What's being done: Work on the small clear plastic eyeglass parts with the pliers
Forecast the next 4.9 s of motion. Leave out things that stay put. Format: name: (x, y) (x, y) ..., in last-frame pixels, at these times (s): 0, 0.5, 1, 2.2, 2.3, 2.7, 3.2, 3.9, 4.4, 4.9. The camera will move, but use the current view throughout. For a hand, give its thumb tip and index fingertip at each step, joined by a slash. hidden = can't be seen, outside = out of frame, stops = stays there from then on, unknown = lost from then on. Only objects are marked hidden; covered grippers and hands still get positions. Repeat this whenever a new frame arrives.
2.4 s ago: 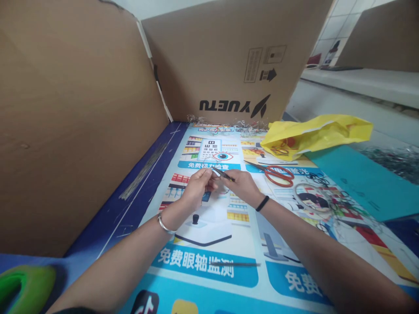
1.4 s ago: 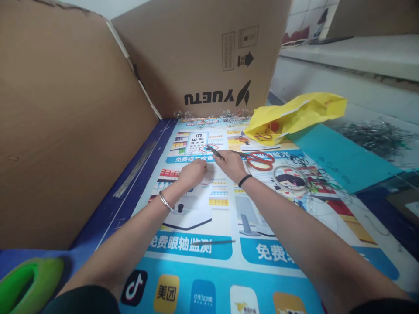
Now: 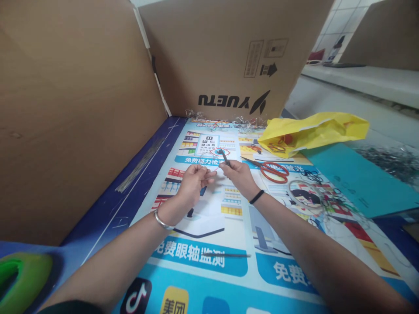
small black pliers: (227, 160) (225, 161) (227, 158) (233, 166) (232, 169) (228, 175) (227, 175) (227, 176) (227, 175) (234, 171)
clear plastic eyeglass part: (218, 174) (219, 175) (221, 177) (216, 181) (215, 182) stops
left hand: (208, 168)/(204, 170) (209, 170)/(205, 172) (214, 173)/(211, 175) (214, 175)/(213, 178) (212, 177)/(211, 181) (215, 178)/(213, 183) (214, 178)/(211, 181) (214, 179)/(213, 181) (216, 180)/(215, 183) (212, 178)/(212, 182)
right hand: (221, 165)/(222, 171) (219, 165)/(221, 172) (221, 164)/(223, 170) (229, 172)/(236, 179) (228, 174)/(235, 181) (226, 179)/(232, 184) (226, 179)/(231, 185) (226, 179)/(229, 184) (226, 180)/(231, 185) (231, 174)/(232, 178)

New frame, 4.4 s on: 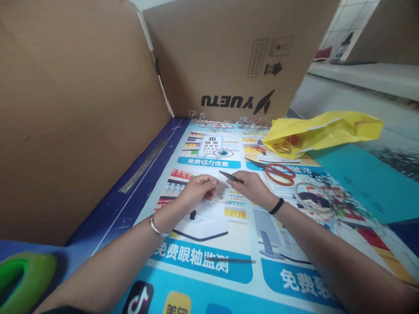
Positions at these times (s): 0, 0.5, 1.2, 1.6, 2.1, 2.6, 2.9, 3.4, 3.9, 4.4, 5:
clear plastic eyeglass part: (220, 188) (219, 186) (217, 186) (217, 187) (217, 188) (217, 188) (217, 188) (218, 188) (213, 182) (214, 184) (225, 194)
left hand: (220, 181)/(219, 184) (215, 179)/(215, 183) (215, 180)/(217, 184) (215, 182)/(216, 185) (214, 183)/(215, 186) (215, 182)/(215, 185) (215, 181)/(216, 184) (215, 183)/(217, 186) (208, 173)/(209, 175) (209, 174)/(211, 176) (221, 187)/(221, 192)

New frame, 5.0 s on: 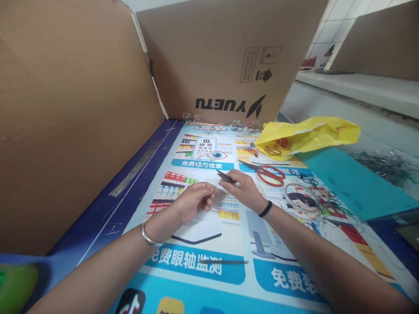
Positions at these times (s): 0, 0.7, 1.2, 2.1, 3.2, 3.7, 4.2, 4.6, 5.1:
small black pliers: (227, 179) (225, 178) (225, 177) (224, 174) (223, 176) (223, 177) (221, 183) stops
clear plastic eyeglass part: (218, 196) (216, 195) (217, 195) (218, 196) (218, 196) (216, 193) (210, 187) (211, 189) (211, 190)
left hand: (214, 189)/(214, 193) (214, 189)/(213, 192) (214, 191)/(212, 195) (217, 189)/(216, 193) (219, 191)/(217, 194) (217, 191)/(211, 193) (208, 180)/(204, 183) (209, 183)/(205, 184) (211, 183)/(206, 184)

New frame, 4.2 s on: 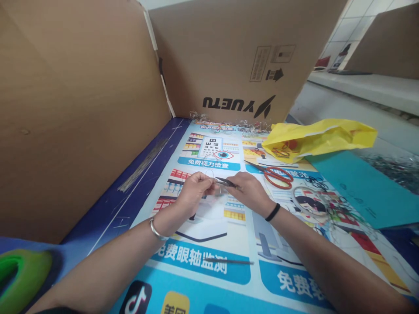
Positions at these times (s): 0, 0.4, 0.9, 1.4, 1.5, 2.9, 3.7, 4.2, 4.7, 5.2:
small black pliers: (227, 182) (227, 184) (227, 185) (228, 185) (228, 184) (228, 185) (223, 190) (210, 185) (206, 185) (213, 181)
clear plastic eyeglass part: (217, 186) (218, 189) (218, 189) (218, 190) (219, 189) (218, 190) (195, 175) (195, 176) (196, 175) (196, 172)
left hand: (216, 179)/(211, 182) (216, 182)/(212, 183) (218, 182)/(213, 183) (218, 182)/(213, 183) (218, 182)/(213, 183) (216, 181)/(213, 183) (193, 164)/(191, 165) (193, 167)/(190, 168) (194, 167)/(191, 168) (191, 163)/(190, 164)
right hand: (227, 187)/(227, 185) (229, 188)/(228, 186) (229, 189)/(229, 188) (228, 189)/(231, 192) (228, 188)/(232, 192) (229, 188)/(230, 191) (224, 194)/(230, 193) (212, 188)/(222, 189) (208, 188)/(221, 191) (214, 185)/(224, 192)

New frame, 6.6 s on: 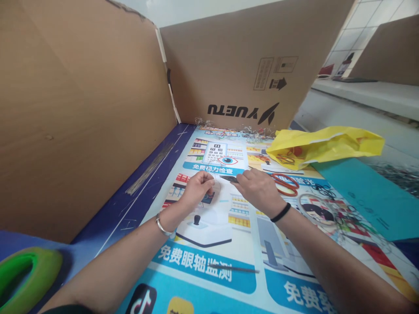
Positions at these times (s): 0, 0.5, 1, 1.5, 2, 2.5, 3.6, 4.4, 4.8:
small black pliers: (231, 179) (231, 182) (234, 179) (236, 180) (235, 181) (227, 186) stops
right hand: (234, 184)/(241, 183) (233, 186)/(241, 186) (235, 184)/(241, 184) (234, 184)/(239, 183) (233, 185)/(238, 183) (231, 188)/(234, 186) (233, 187)/(236, 187) (233, 188)/(236, 189) (229, 191)/(234, 189)

